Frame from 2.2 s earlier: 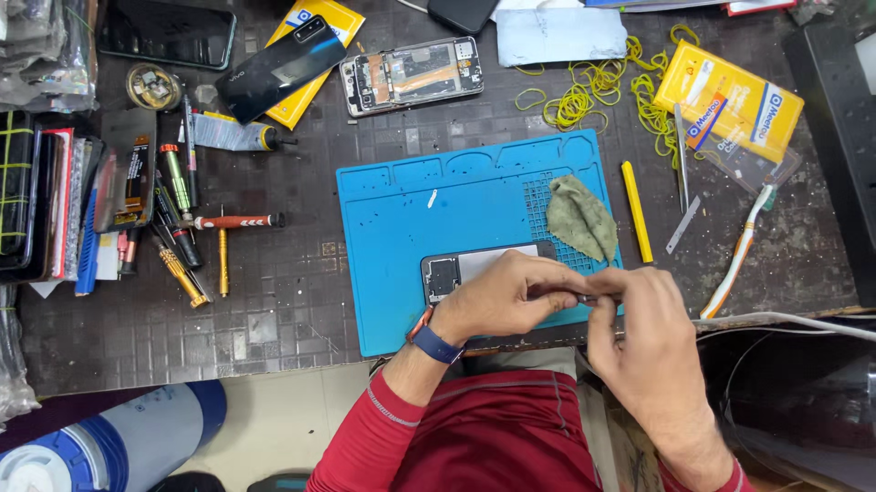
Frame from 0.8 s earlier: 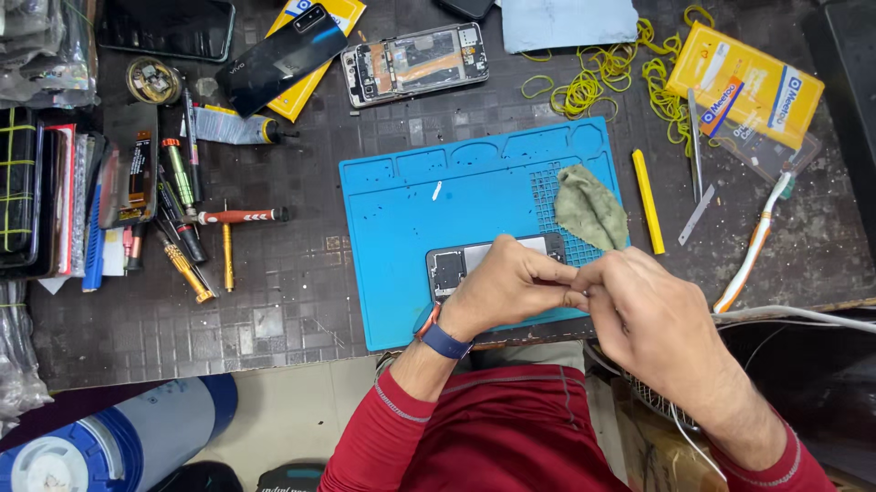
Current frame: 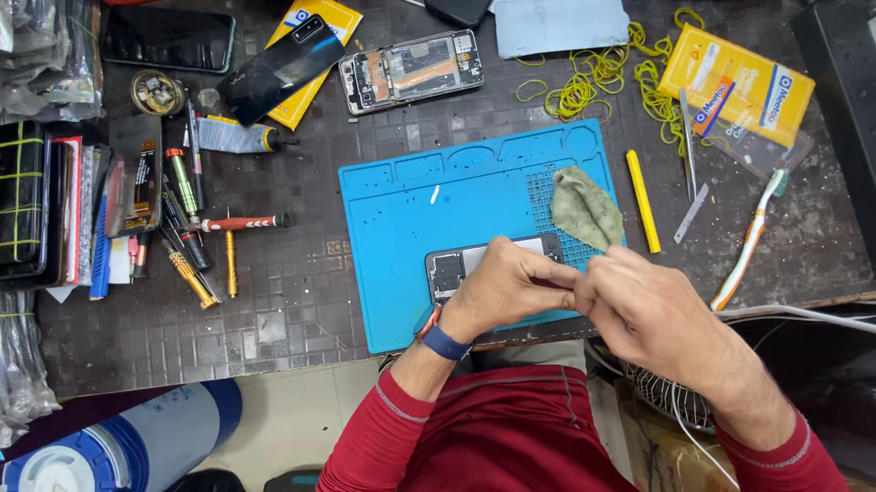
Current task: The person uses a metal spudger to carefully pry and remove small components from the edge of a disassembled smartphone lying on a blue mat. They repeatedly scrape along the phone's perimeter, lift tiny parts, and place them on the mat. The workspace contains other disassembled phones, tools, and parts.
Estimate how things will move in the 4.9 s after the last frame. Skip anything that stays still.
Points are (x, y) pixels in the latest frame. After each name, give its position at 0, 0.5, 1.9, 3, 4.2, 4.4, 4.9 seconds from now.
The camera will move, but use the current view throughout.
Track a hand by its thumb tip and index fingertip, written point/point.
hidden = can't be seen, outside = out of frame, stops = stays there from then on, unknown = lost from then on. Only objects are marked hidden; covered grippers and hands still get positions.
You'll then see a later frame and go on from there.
silver precision screwdriver: hidden hidden (623, 295) hidden (607, 290) stops
left hand: (575, 299)/(583, 277) (579, 300)/(586, 274) (577, 296)/(589, 273) (570, 298)/(591, 286) (571, 297)/(578, 274) (552, 288)/(573, 276) (520, 280)/(562, 259)
right hand: (594, 303)/(592, 302) (604, 306)/(599, 309) (578, 295)/(590, 283) (582, 300)/(605, 303) (574, 298)/(584, 290) stops

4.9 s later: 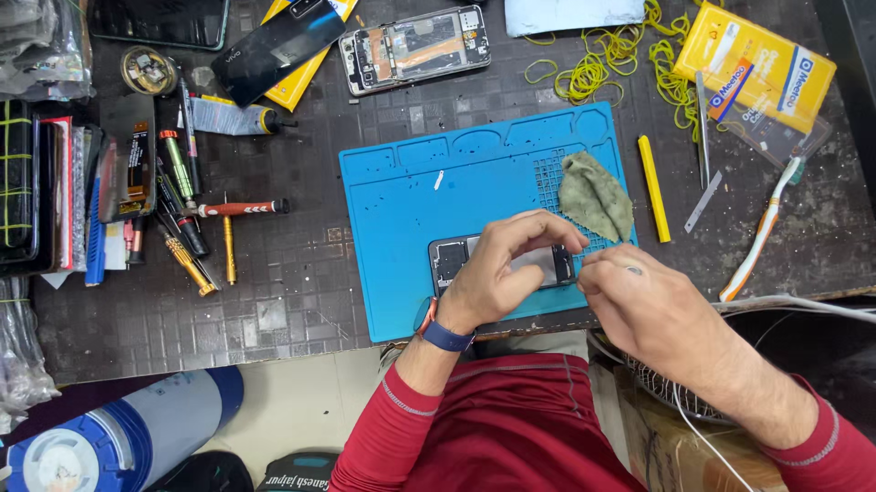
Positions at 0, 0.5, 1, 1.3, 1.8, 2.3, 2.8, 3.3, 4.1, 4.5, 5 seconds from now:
silver precision screwdriver: (616, 275) (612, 279) (617, 275) (647, 267) (622, 238) (611, 234) (609, 246) (604, 235) (632, 233) (625, 237) (593, 237)
left hand: (528, 269)/(572, 248) (530, 268)/(575, 251) (533, 264)/(576, 242) (532, 262)/(577, 241) (521, 272)/(568, 235) (547, 271)/(554, 242) (491, 307)/(464, 315) (470, 320)/(434, 241) (465, 316)/(436, 247) stops
right hand: (589, 293)/(588, 281) (596, 310)/(584, 294) (597, 287)/(612, 265) (626, 269)/(686, 240) (601, 245)/(668, 198) (594, 238)/(655, 200) (590, 248)/(653, 214) (586, 238)/(648, 202) (611, 235)/(688, 205) (597, 241)/(676, 214) (575, 241)/(629, 223)

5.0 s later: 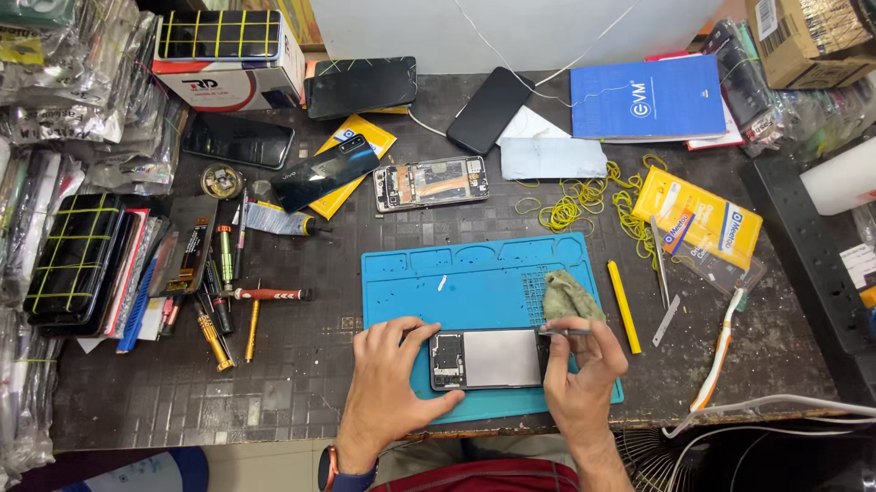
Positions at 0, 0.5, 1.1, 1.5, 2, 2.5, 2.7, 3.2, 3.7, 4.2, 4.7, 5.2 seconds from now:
silver precision screwdriver: (567, 332) (556, 323) (555, 321) (562, 315) (567, 312) (560, 316) (559, 316) (563, 315) (560, 315) (566, 316) (573, 314) (568, 321)
right hand: (553, 336)/(593, 319) (549, 328)/(567, 302) (558, 325)/(573, 300) (555, 322)/(579, 297) (553, 326)/(591, 296) (555, 329)/(581, 298) (556, 326)/(581, 300) (551, 326)/(583, 298) (555, 325)/(579, 297) (557, 325)/(589, 299) (553, 332)/(597, 301) (563, 332)/(589, 303)

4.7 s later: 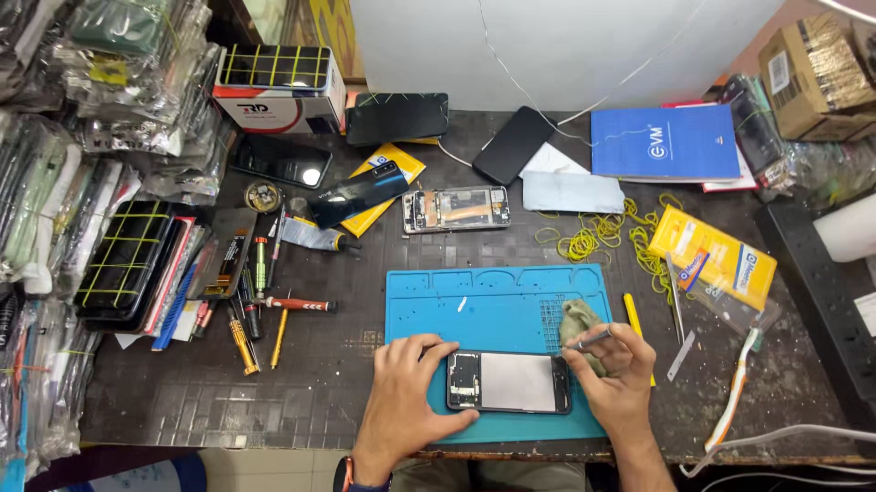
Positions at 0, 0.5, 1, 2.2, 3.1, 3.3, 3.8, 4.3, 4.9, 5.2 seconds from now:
left hand: (471, 416)/(453, 347) (474, 414)/(456, 345) (471, 420)/(450, 346) (491, 415)/(464, 343) (577, 347)/(594, 332) (581, 350)/(595, 338) (580, 347)/(589, 336) (572, 346)/(590, 332) (581, 346)/(590, 331) (586, 349)/(588, 334)
right hand: (568, 358)/(614, 328) (578, 358)/(606, 329) (579, 354)/(619, 319) (583, 350)/(617, 313) (587, 350)/(624, 322) (586, 351)/(623, 325) (586, 353)/(617, 327) (584, 349)/(610, 324) stops

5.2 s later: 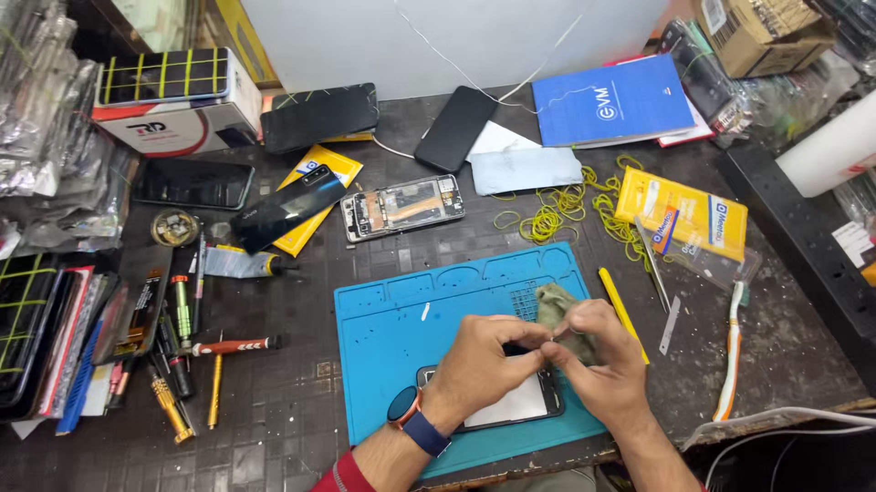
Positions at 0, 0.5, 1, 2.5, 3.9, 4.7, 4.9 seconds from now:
left hand: (551, 353)/(552, 335) (542, 353)/(558, 335) (545, 356)/(555, 333) (553, 357)/(548, 336) (548, 357)/(551, 337) (518, 346)/(540, 324) (515, 345)/(540, 324)
right hand: (546, 350)/(573, 316) (552, 355)/(583, 324) (552, 355)/(574, 328) (549, 358)/(580, 328) (558, 351)/(583, 321) (554, 352)/(589, 316) (554, 353)/(591, 320)

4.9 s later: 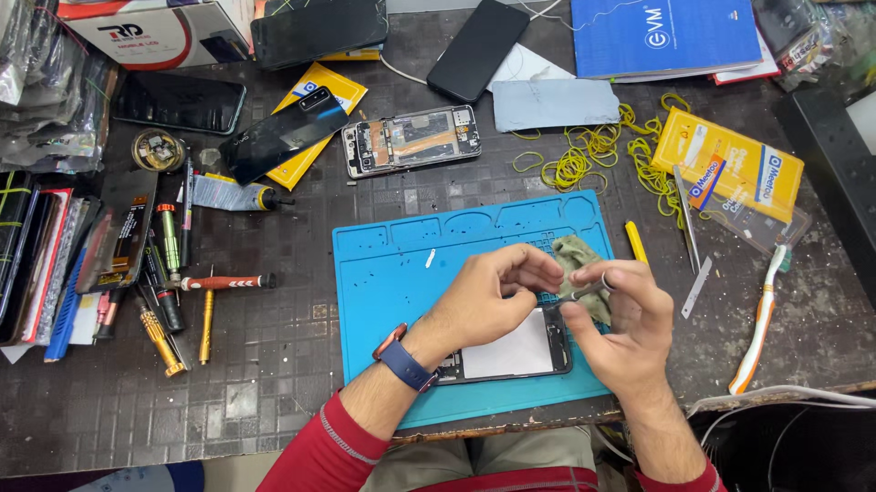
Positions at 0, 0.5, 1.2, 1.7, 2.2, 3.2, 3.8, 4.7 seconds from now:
silver precision screwdriver: (580, 290) (582, 288) (594, 286) (620, 279) (637, 280) (604, 353) (589, 365) (588, 372)
left hand: (526, 295)/(555, 274) (523, 296)/(558, 276) (531, 298)/(560, 275) (544, 308)/(546, 285) (521, 280)/(514, 272) (452, 234)/(442, 232) (551, 353)/(563, 335) (560, 381)/(574, 368)
right hand: (568, 305)/(614, 271) (573, 301)/(622, 260) (576, 300)/(634, 259) (607, 283)/(693, 257) (622, 283)/(714, 259) (578, 365)/(650, 331) (567, 371)/(631, 365) (566, 376)/(611, 357)

